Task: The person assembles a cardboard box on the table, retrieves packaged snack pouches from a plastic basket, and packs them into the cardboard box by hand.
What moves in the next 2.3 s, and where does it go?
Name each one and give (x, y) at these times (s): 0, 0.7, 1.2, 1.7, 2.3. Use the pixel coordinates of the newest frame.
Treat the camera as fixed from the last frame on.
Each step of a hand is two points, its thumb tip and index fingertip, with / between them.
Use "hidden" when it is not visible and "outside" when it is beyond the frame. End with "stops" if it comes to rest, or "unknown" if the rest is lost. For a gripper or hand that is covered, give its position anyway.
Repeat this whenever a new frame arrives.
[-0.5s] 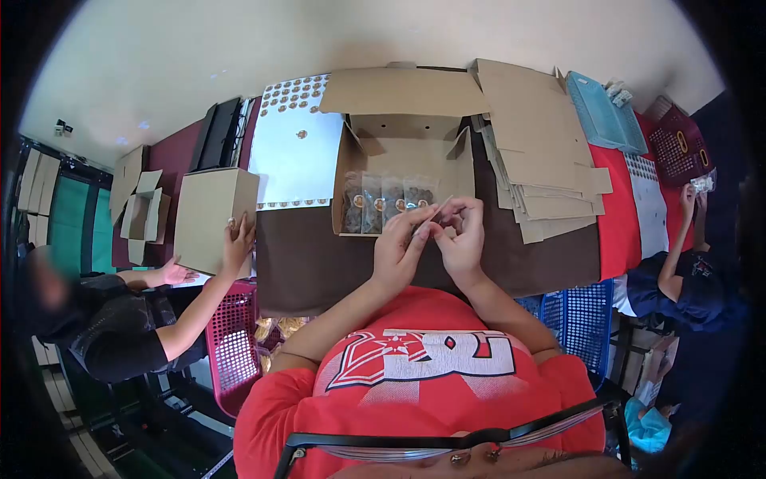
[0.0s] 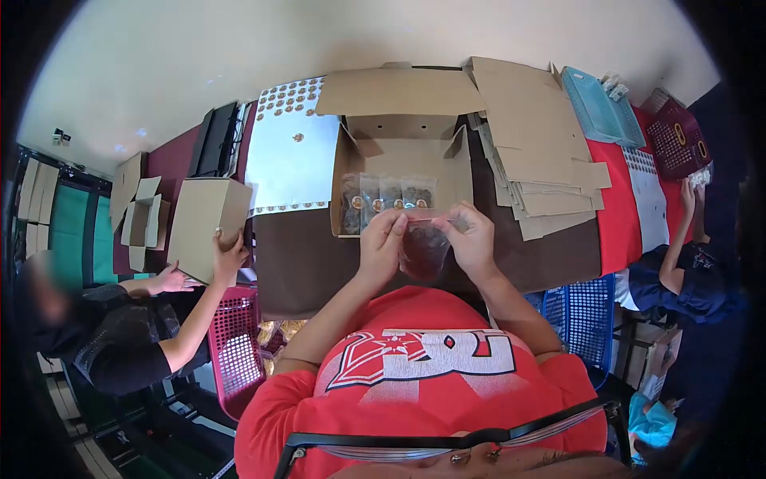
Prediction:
clear zip pouch of dark snacks: (425, 243) (420, 217) (414, 223) (418, 224) (428, 215)
left hand: (403, 219)/(408, 221) (431, 232)/(414, 202) (385, 215)/(402, 196) (394, 211)/(401, 196) (421, 214)/(413, 205)
right hand: (437, 221)/(444, 219) (438, 219)/(431, 203) (421, 220)/(423, 209) (437, 216)/(428, 214) (444, 214)/(441, 209)

